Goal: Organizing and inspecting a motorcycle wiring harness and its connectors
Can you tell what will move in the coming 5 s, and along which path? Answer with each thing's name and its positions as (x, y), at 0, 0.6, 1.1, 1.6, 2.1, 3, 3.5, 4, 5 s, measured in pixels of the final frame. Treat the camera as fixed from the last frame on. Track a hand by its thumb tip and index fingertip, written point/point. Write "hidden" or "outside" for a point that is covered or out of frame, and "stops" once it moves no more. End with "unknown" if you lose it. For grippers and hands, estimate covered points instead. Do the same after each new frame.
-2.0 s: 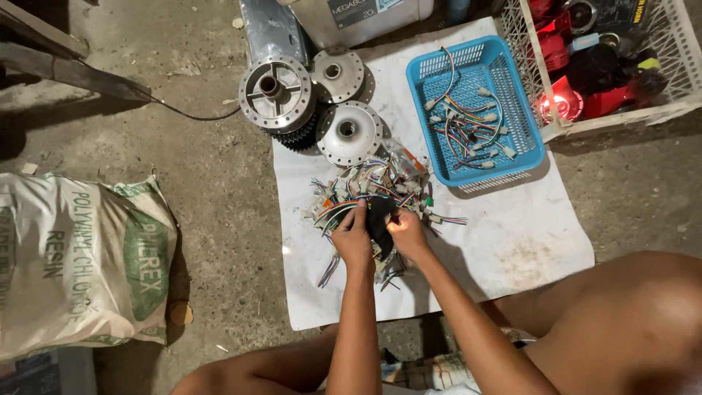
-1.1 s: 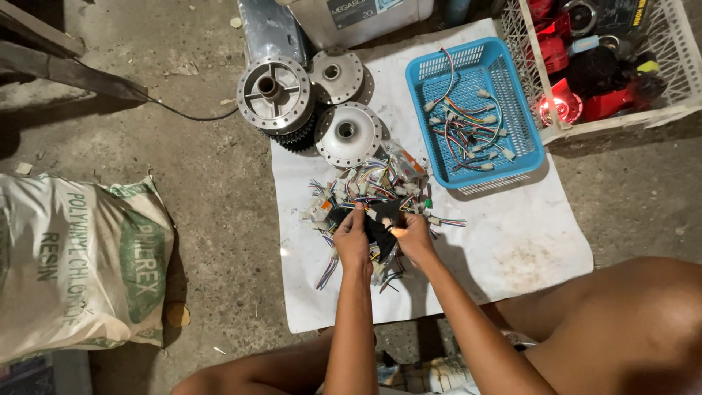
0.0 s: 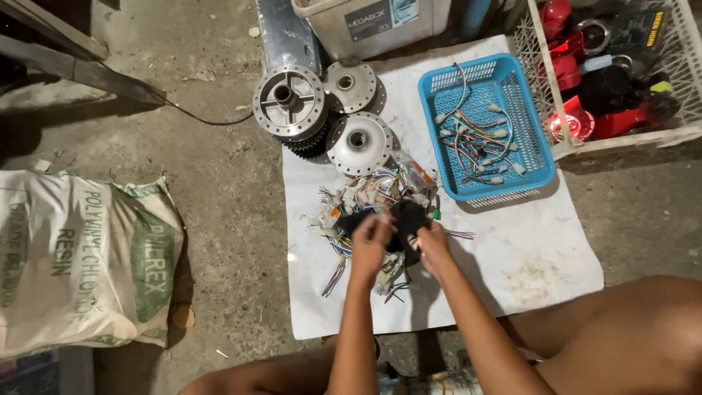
black cloth: (409, 223) (427, 217) (411, 219) (421, 213) (404, 222) (412, 221) (414, 222) (409, 230) (405, 231)
yellow-striped wire harness with white connectors: (385, 217) (417, 223) (412, 224) (406, 224) (384, 215) (390, 213) (390, 212) (405, 205) (400, 208)
left hand: (388, 219)/(393, 219) (406, 244)/(408, 240) (371, 221)/(370, 212) (396, 241)/(390, 230) (380, 233)/(373, 225) (384, 237)/(378, 229) (384, 234)/(381, 224) (395, 237)/(391, 223) (391, 238)/(392, 230)
right hand: (419, 226)/(415, 221) (437, 212)/(436, 209) (421, 223)/(419, 219) (431, 210)/(431, 206) (410, 233)/(409, 227) (423, 227)/(422, 223) (429, 222)/(426, 219) (410, 238)/(403, 230) (406, 239)/(402, 231)

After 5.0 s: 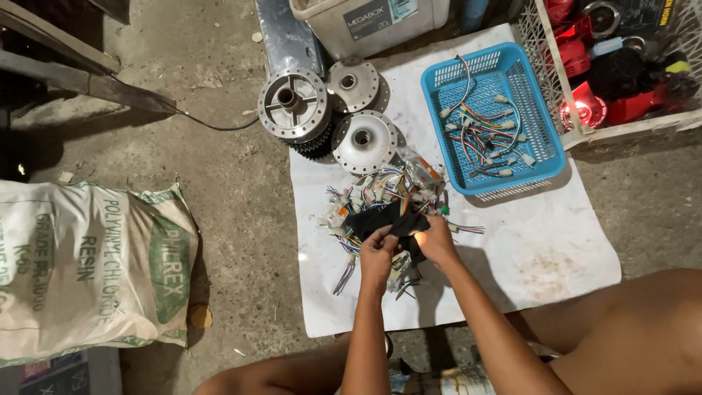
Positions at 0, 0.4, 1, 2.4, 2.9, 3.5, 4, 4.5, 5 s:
black cloth: (409, 228) (401, 230) (397, 233) (399, 227) (397, 227) (417, 214) (396, 222) (396, 231) (412, 221)
yellow-striped wire harness with white connectors: (404, 205) (397, 201) (355, 218) (463, 166) stops
red, white, blue and green wire harness: hidden hidden hidden hidden (369, 208) (365, 228) (380, 217) (384, 200) (398, 214)
left hand: (395, 236)/(395, 228) (391, 231)/(388, 223) (356, 229)/(357, 232) (369, 221)/(369, 216) (366, 213)/(363, 212) (350, 214)/(351, 213) (372, 207)/(368, 204) (382, 209)/(379, 204) (395, 211)/(387, 211)
right hand: (411, 236)/(405, 229) (410, 233)/(400, 226) (404, 247)/(396, 239) (406, 237)/(401, 223) (403, 235)/(398, 225) (432, 209)/(427, 205) (394, 238)/(397, 237) (401, 236)/(400, 238) (416, 225)/(412, 210)

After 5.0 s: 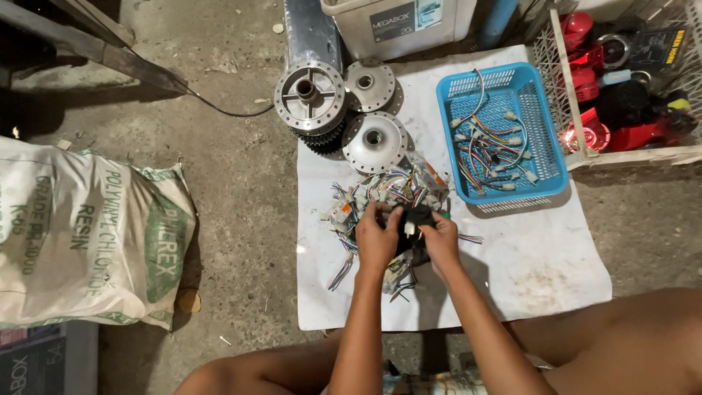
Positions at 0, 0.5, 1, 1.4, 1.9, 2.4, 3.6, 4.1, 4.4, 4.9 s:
black cloth: (415, 225) (420, 222) (418, 216) (427, 214) (412, 215) (416, 220) (407, 223) (414, 230) stops
red, white, blue and green wire harness: (403, 215) (413, 230) (419, 233) (429, 235) (407, 226) (405, 224) (397, 215) (397, 218) (391, 219) (408, 222)
left hand: (402, 211)/(393, 211) (419, 233)/(411, 229) (415, 263)/(411, 251) (411, 285)/(410, 273) (408, 234)/(409, 234) (404, 234)/(386, 206) (395, 229)/(394, 226) (392, 230)/(390, 225) (384, 227)/(381, 224) (402, 232)/(401, 225)
right hand: (418, 229)/(416, 214) (416, 222)/(420, 218) (425, 208)/(429, 209) (444, 199)/(447, 201) (408, 212)/(411, 208) (414, 215)/(417, 211) (406, 230)/(405, 213) (411, 229)/(412, 216) (425, 220)/(423, 218) (415, 233)/(410, 218)

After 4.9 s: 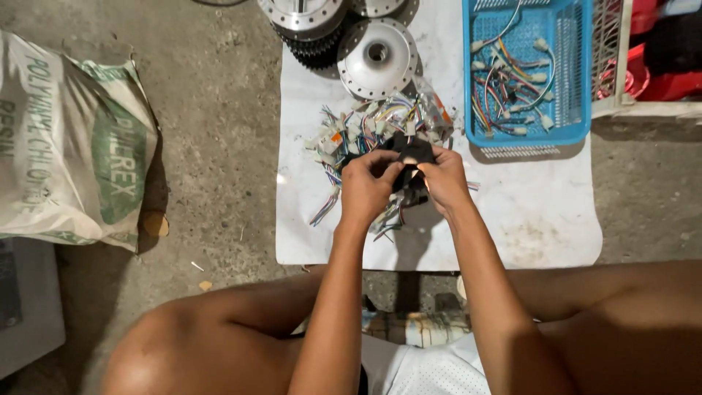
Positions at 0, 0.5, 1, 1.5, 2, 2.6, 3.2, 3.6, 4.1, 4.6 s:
black cloth: (412, 165) (416, 157) (430, 105) (445, 120) (467, 105) (458, 114) (472, 104) (468, 109) (507, 73) (475, 100)
red, white, blue and green wire harness: (407, 157) (401, 146) (401, 93) (410, 111) (413, 57) (433, 117) (442, 114) (439, 115) (450, 87) (457, 131)
left hand: (400, 168)/(400, 159) (406, 164)/(400, 156) (418, 120)/(412, 98) (421, 134)/(417, 119) (414, 101)/(421, 83) (429, 136)/(440, 138) (442, 135)/(456, 146) (438, 129)/(455, 153) (433, 129)/(452, 140) (435, 140)/(417, 121)
right hand: (413, 169)/(409, 152) (414, 159)/(415, 146) (432, 100)/(430, 78) (426, 104)/(425, 98) (483, 81)/(464, 90) (462, 115)/(444, 110) (468, 97)/(452, 97) (466, 120)/(445, 108) (544, 31)/(515, 57) (479, 86)/(456, 81)

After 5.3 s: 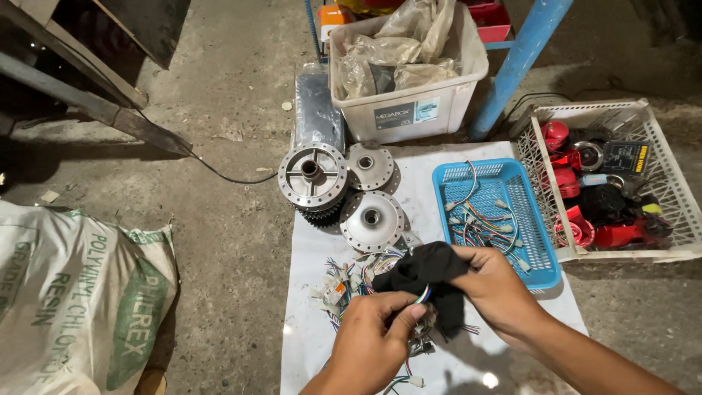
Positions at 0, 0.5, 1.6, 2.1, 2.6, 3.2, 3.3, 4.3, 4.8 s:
black cloth: (435, 275) (428, 282) (411, 323) (433, 275) (419, 278) (390, 323) (393, 319) (405, 304) (408, 312)
red, white, blue and green wire harness: (424, 295) (418, 305) (354, 260) (324, 253) (345, 278) (368, 269) stops
left hand: (414, 312)/(423, 314) (412, 318)/(415, 324) (345, 252)/(357, 255) (286, 227)/(310, 232) (306, 243)/(324, 247) (331, 248)/(355, 253) (363, 257)/(373, 257) (386, 274)/(389, 275) (389, 280)/(394, 274)
right hand: (434, 271)/(417, 258) (430, 286)/(417, 267) (410, 332)/(401, 334) (432, 258)/(418, 270) (427, 270)/(413, 269) (392, 339)/(383, 330) (395, 327)/(391, 326) (411, 313)/(400, 302) (410, 302)/(395, 298)

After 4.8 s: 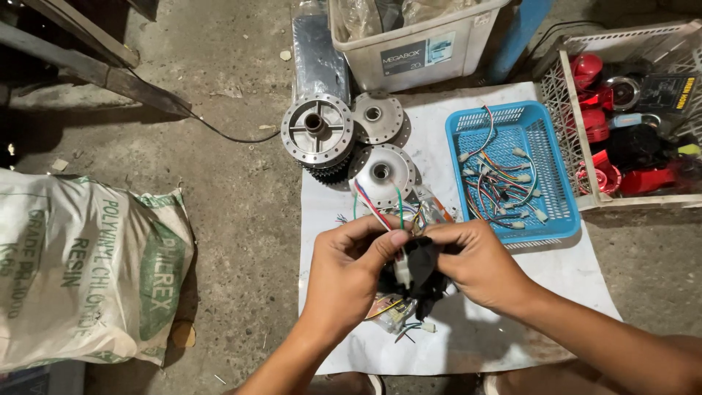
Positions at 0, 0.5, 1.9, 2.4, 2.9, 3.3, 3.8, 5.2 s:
black cloth: (422, 270) (408, 291) (408, 237) (407, 237) (412, 242) (421, 244) (425, 246) (483, 170)
red, white, blue and green wire harness: (384, 222) (349, 200) (488, 179) (488, 179) (488, 179) (488, 179) (488, 179) hidden
wire harness with large white connector: hidden hidden hidden hidden hidden hidden (391, 229) (463, 169)
left hand: (400, 238)/(406, 231) (359, 209)/(372, 201) (376, 235)/(371, 234) (388, 219)/(375, 219) (391, 214)/(381, 217) (388, 238)/(382, 224) (398, 233)/(391, 234) (463, 187)/(458, 185)
right hand: (424, 260)/(409, 255) (406, 293)/(392, 292) (422, 249)/(413, 243) (416, 247)/(407, 247) (415, 245)/(409, 243) (422, 245)/(428, 251) (446, 248)/(444, 244) (492, 156)/(480, 155)

